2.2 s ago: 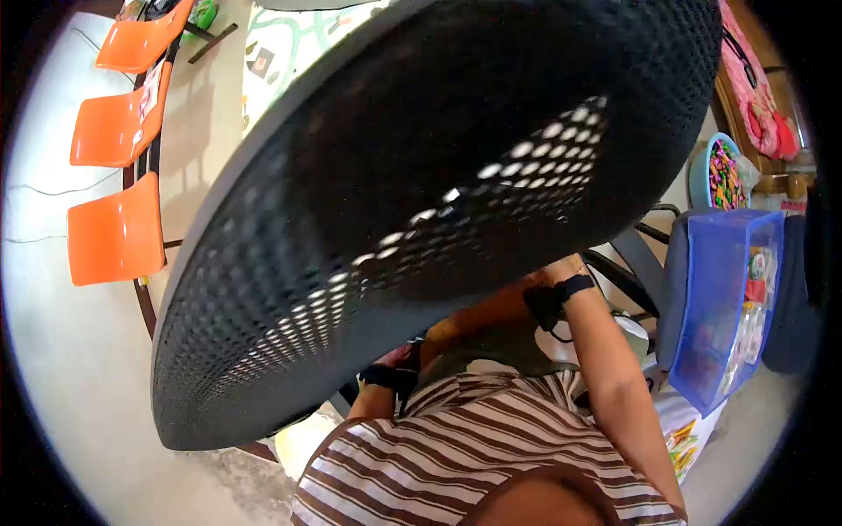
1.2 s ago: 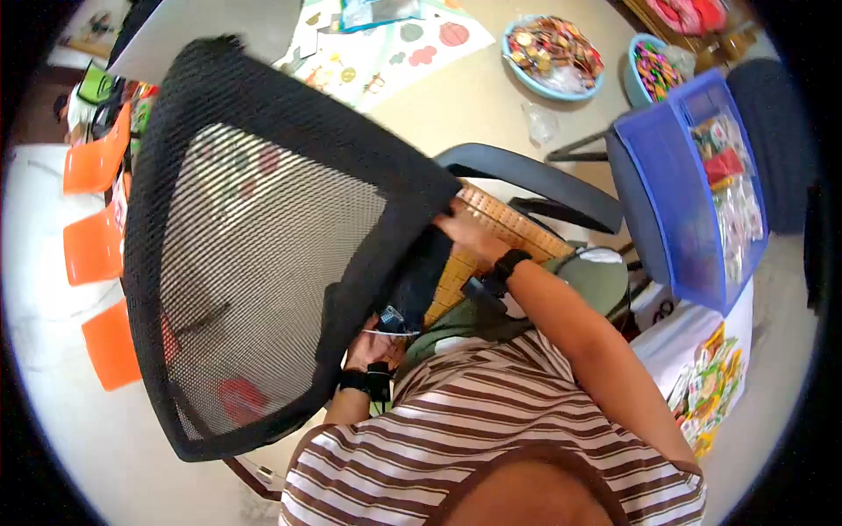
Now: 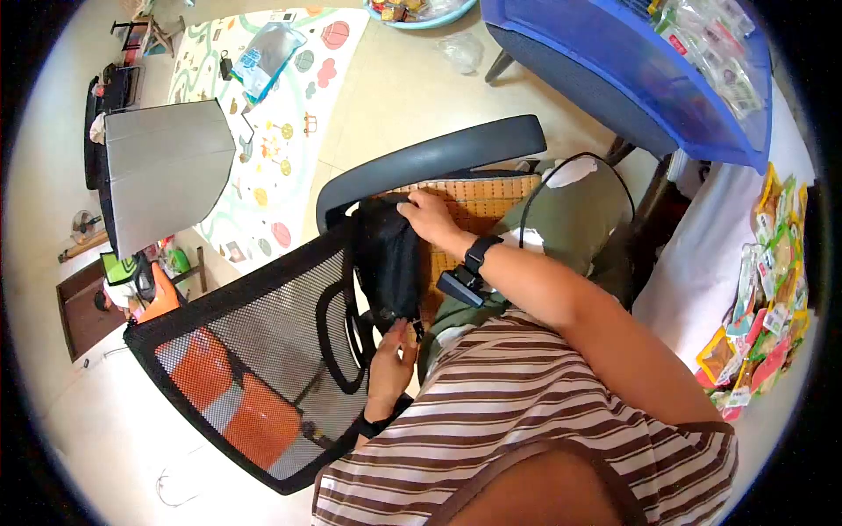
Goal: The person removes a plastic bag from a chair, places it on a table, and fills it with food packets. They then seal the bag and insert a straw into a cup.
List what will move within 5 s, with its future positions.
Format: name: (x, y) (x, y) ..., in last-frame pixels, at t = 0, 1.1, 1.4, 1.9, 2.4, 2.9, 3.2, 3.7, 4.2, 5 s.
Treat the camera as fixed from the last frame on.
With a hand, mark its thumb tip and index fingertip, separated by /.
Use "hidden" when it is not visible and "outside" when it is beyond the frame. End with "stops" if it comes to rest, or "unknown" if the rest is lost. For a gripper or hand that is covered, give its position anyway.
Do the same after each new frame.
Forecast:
black mesh office chair: (355, 289) (544, 209) (584, 238) (576, 271) (576, 271) (576, 271) hidden hidden hidden hidden
left hand: (412, 341)/(399, 318) (591, 169)/(559, 158) (617, 200)/(592, 182) (727, 280)/(732, 262) unknown
right hand: (397, 205)/(409, 208) (700, 363)/(693, 358) (654, 426)/(650, 423) (577, 422)/(598, 434) unknown

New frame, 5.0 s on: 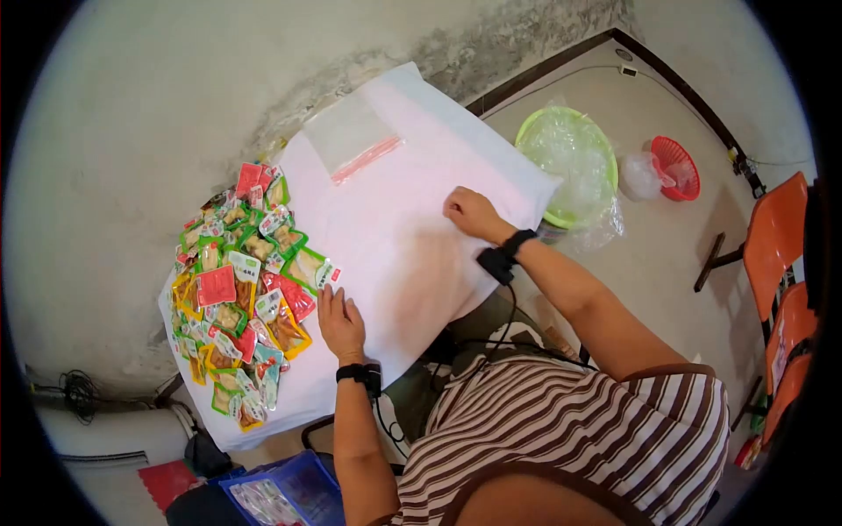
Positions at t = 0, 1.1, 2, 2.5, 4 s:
left hand: (347, 299)/(340, 288) (346, 300)/(337, 291) (347, 301)/(339, 290) (346, 301)/(339, 292) (346, 290)/(286, 286)
right hand: (449, 211)/(454, 210) (568, 216)/(572, 212) (371, 143)/(371, 144) (363, 143)/(362, 142) (333, 161)/(315, 165)

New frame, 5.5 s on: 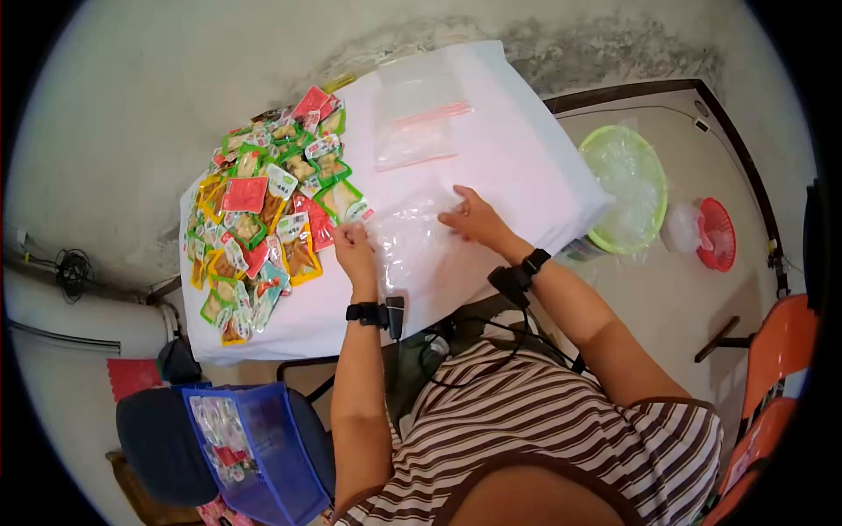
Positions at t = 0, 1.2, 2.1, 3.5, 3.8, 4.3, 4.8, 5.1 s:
clear zip bag: (412, 241) (415, 222) (459, 209) (456, 200) (442, 201) (428, 203) stops
clear zip bag: hidden hidden (617, 259) hidden hidden (548, 219) (462, 234) (463, 240)
left hand: (353, 222)/(354, 227) (476, 250)/(474, 227) (462, 244)/(454, 211) (476, 228)/(458, 204) (471, 227)/(457, 198) (471, 261)/(459, 221) (425, 243)/(427, 232) (414, 225)/(415, 218)
right hand: (456, 210)/(454, 195) (460, 173)/(463, 177) (482, 228)/(490, 198) (551, 286)/(552, 274) (560, 294)/(558, 283) (572, 229)/(568, 226) (507, 174)/(504, 166) (500, 164)/(497, 155)

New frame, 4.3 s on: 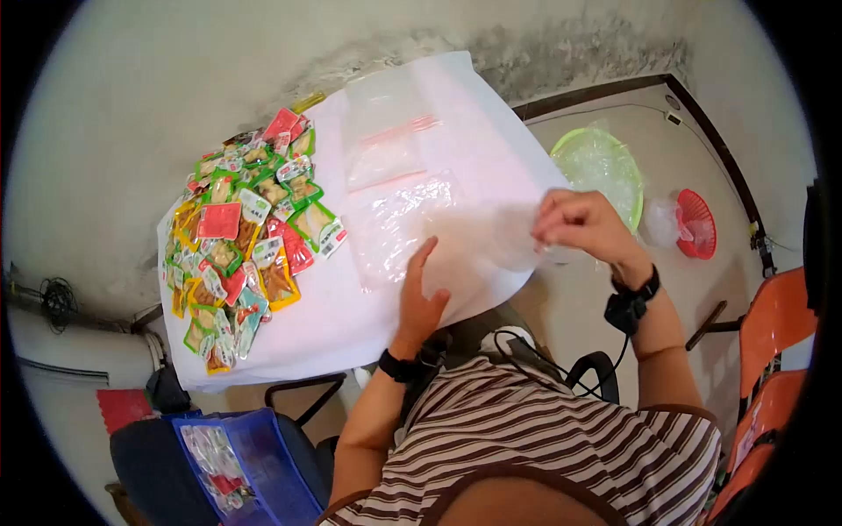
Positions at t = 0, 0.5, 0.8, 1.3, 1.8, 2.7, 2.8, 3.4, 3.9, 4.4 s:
clear zip bag: (520, 234) (432, 257) (438, 259) (417, 229) (406, 234) (425, 234) (423, 230) (427, 230) (426, 230) (423, 236)
left hand: (444, 281)/(429, 241) (398, 264)/(400, 252) (386, 246)/(387, 239) (365, 239)/(363, 233) (344, 231)/(333, 220) (397, 247)/(382, 218) stops
right hand: (543, 246)/(538, 243) (475, 192)/(472, 184) (469, 180)/(467, 170) (454, 174)/(454, 187) (444, 179)/(453, 173) (401, 236)/(391, 208) (401, 232)/(396, 201) (447, 185)/(456, 157) (442, 254)/(445, 218) (426, 227)/(415, 196)

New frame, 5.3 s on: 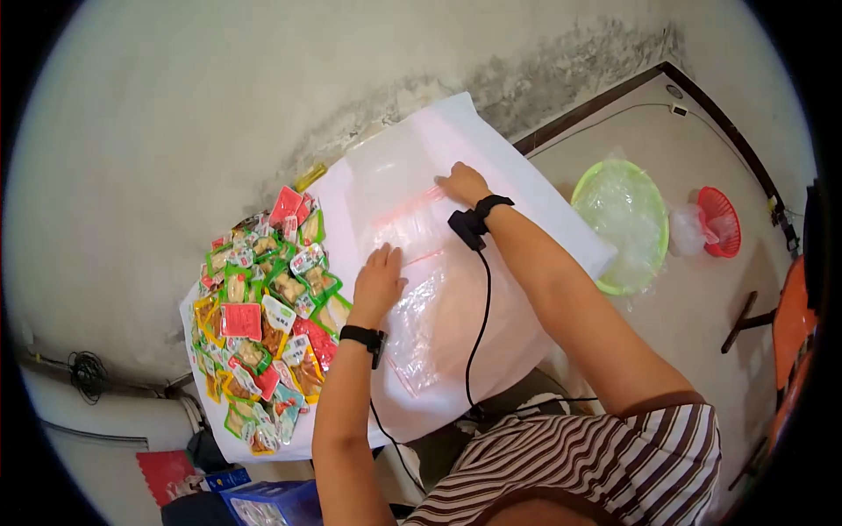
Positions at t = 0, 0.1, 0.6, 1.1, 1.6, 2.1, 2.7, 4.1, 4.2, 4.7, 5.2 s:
clear zip bag: (441, 322) (441, 322) (441, 322) (441, 322) (441, 322) (455, 326) (456, 340) (437, 332) (437, 337) (439, 335) (469, 327)
stack of clear zip bags: (399, 174) (394, 171) (418, 186) (430, 190) (428, 192) (425, 202) stops
clear zip bag: (405, 233) (400, 229) (354, 205) (422, 180) hidden hidden hidden hidden hidden hidden hidden
left hand: (402, 278)/(393, 249) (405, 270)/(397, 247) (345, 229)/(345, 220) (426, 228)/(428, 214) (428, 235)/(425, 212) (446, 336)/(437, 305) unknown
right hand: (437, 177)/(455, 177) (432, 180)/(449, 180) (456, 191)/(465, 197) (478, 210)/(475, 207) (475, 203)/(474, 200) (451, 306)/(438, 277) (461, 325)/(452, 292) unknown

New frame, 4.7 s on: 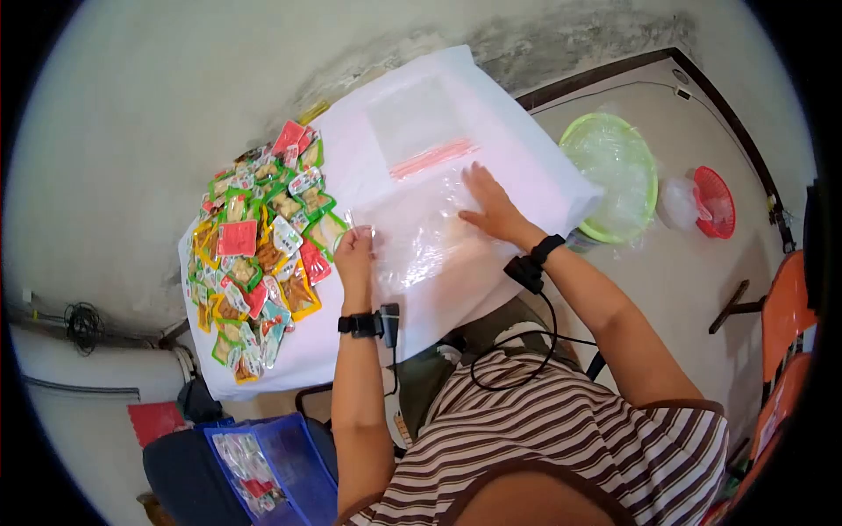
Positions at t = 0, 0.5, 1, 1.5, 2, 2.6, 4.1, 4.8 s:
clear zip bag: (421, 234) (440, 202) (449, 237) (449, 242) (460, 236) (462, 234) hidden hidden
left hand: (367, 228)/(371, 228) (375, 252)/(397, 244) (405, 284)/(422, 280) (426, 255)/(412, 227) (416, 245)/(402, 220) (410, 246)/(407, 237) (392, 139)/(368, 131) (387, 120)/(372, 118)
right hand: (464, 216)/(466, 175) (502, 175)/(501, 149) (502, 212)/(504, 188) (451, 224)/(442, 192) (506, 195)/(512, 174) (481, 282)/(481, 284) (444, 112)/(448, 100) (429, 99)/(438, 87)

